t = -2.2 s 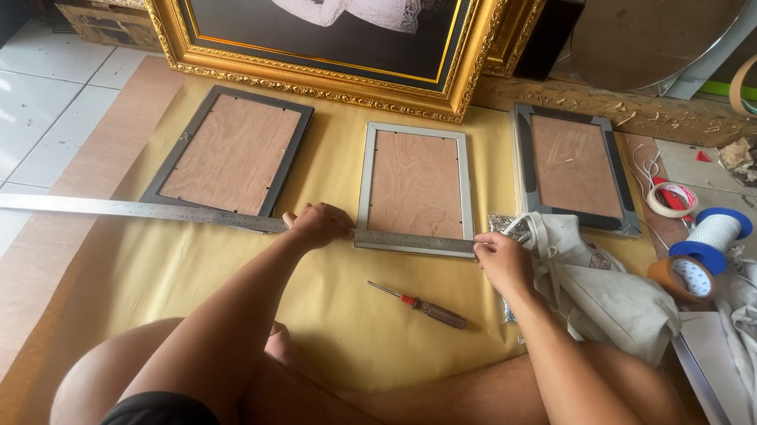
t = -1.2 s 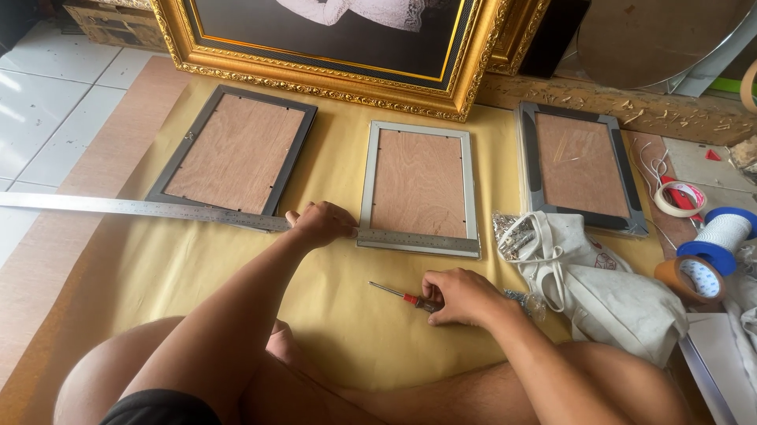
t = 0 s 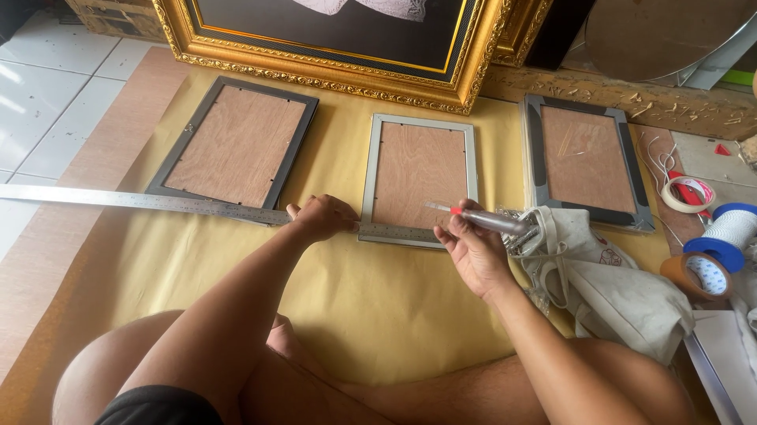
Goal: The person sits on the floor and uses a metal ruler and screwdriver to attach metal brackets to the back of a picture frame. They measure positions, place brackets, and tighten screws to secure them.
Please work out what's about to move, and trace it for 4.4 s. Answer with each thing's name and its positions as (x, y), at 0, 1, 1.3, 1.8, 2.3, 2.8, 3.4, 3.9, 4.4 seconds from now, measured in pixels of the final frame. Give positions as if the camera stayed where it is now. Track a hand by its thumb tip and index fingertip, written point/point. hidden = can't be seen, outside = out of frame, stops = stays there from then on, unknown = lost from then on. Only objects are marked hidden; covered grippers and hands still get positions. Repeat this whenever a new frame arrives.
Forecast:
long metal ruler: (233, 210) (232, 211) (233, 210) (233, 210) (233, 218) (238, 247) (246, 253) stops
screwdriver with clear and red handle: (475, 217) (458, 222) (455, 223) (445, 223) (528, 216) (556, 238) (558, 237) (547, 235) (549, 251)
left hand: (357, 229)/(358, 222) (358, 230)/(358, 221) (359, 229)/(358, 221) (357, 228)/(359, 220) (357, 228)/(360, 227) (352, 274)/(358, 266) (511, 261)/(509, 261) (507, 244)/(506, 250) (510, 242)/(514, 242)
right hand: (454, 217)/(462, 202) (437, 222)/(440, 231) (435, 223)/(439, 230) (426, 226)/(435, 232) (509, 207)/(500, 221) (533, 250)/(544, 255) (558, 242)/(559, 250) (559, 239)/(557, 246) (556, 264)/(558, 273)

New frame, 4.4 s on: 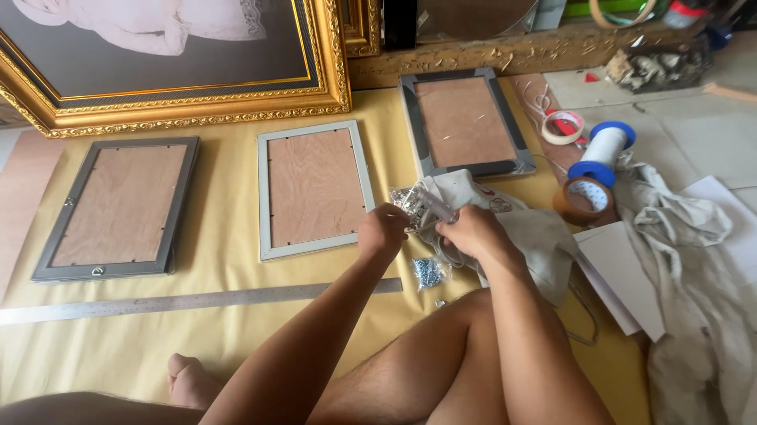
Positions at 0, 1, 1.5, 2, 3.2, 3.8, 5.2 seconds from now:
screwdriver with clear and red handle: (447, 216) (428, 257) (431, 229) (342, 224) (338, 224) (338, 223) (310, 199)
small metal hanging bracket: hidden (412, 280) (399, 272) (302, 244) (318, 238) stops
left hand: (403, 219)/(408, 217) (416, 286)/(422, 279) (396, 274)/(400, 276) (304, 253)/(309, 252) (320, 240)/(324, 237) (324, 239)/(327, 236) (315, 243)/(323, 237)
right hand: (437, 228)/(448, 234) (427, 265)/(432, 261) (417, 236)/(430, 238) (316, 231)/(317, 224) (314, 235)/(320, 230) (319, 236)/(321, 231) (305, 200)/(308, 172)

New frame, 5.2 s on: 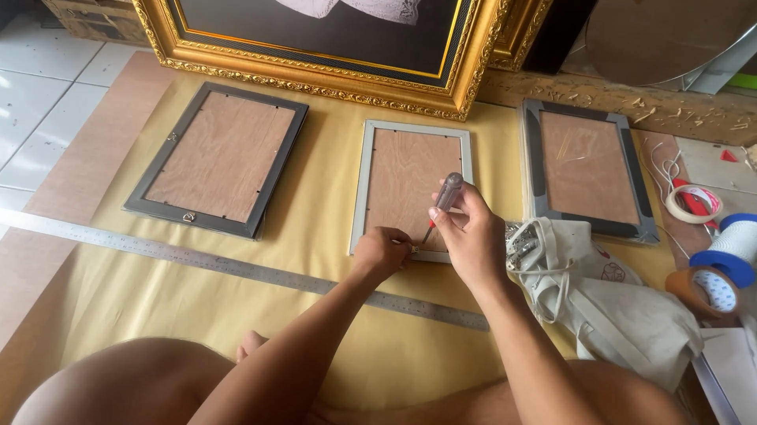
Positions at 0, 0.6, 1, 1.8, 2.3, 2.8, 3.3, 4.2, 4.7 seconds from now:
right hand: (436, 211)/(445, 182) (432, 211)/(442, 183) (431, 212)/(441, 184) (428, 213)/(438, 184) (429, 214)/(436, 185) (427, 214)/(435, 191) (426, 211)/(438, 196) (422, 215)/(433, 206) (422, 218)/(433, 207)

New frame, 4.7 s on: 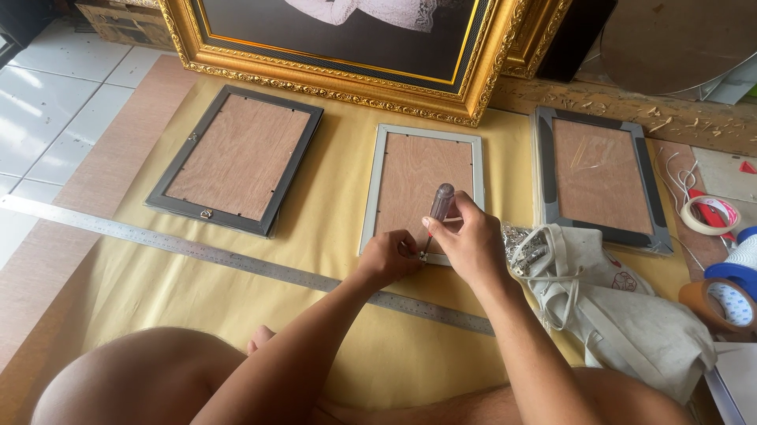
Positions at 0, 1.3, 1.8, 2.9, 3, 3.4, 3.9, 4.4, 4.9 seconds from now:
screwdriver with clear and red handle: (435, 218) (447, 232) (443, 239) stops
left hand: (420, 263)/(416, 252) (421, 271)/(421, 263) (418, 286)/(426, 266) stops
right hand: (431, 220)/(441, 210) (451, 226)/(447, 216) (442, 235)/(440, 240) (467, 239)/(443, 224) (466, 236)/(447, 236) (437, 226)/(463, 224) (440, 219)/(459, 226) (439, 227)/(448, 242) (443, 226)/(448, 243)

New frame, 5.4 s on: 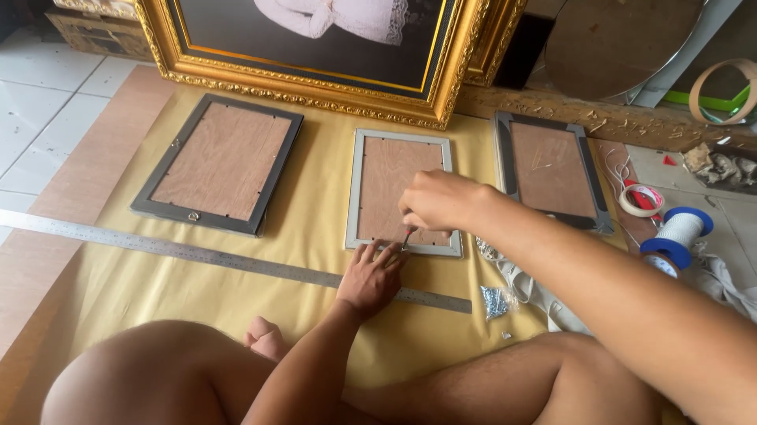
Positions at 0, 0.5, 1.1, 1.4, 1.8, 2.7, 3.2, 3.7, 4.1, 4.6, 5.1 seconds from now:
left hand: (397, 274)/(403, 261) (396, 274)/(405, 256) (394, 273)/(400, 249) (395, 274)/(404, 255) (395, 275)/(403, 256) (395, 275)/(403, 257) (395, 274)/(400, 252) (394, 275)/(399, 248) (396, 274)/(400, 244) (397, 273)/(404, 259) (399, 254)/(394, 254)
right hand: (407, 220)/(410, 224) (424, 221)/(416, 226) (421, 211)/(430, 227) (419, 207)/(426, 224) (416, 209)/(422, 222) (429, 206)/(410, 205) (416, 208)/(428, 199) (430, 203)/(439, 219) (419, 226)/(413, 231) (426, 204)/(437, 219) (430, 202)/(435, 215)

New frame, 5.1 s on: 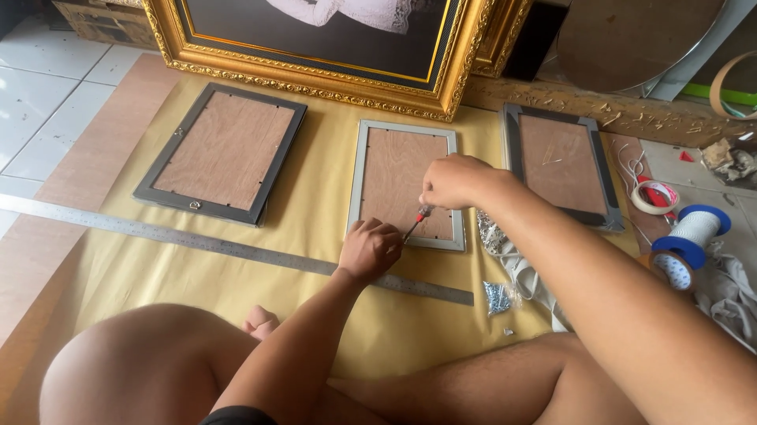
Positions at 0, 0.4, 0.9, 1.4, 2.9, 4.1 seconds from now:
left hand: (400, 247)/(395, 247) (394, 247)/(399, 236) (387, 257)/(373, 228) (392, 261)/(391, 240) (401, 272)/(401, 253) (400, 268)/(404, 250)
right hand: (431, 194)/(436, 207) (434, 196)/(436, 208) (416, 193)/(425, 205) (414, 187)/(408, 194) (430, 197)/(421, 195) (427, 194)/(438, 202)

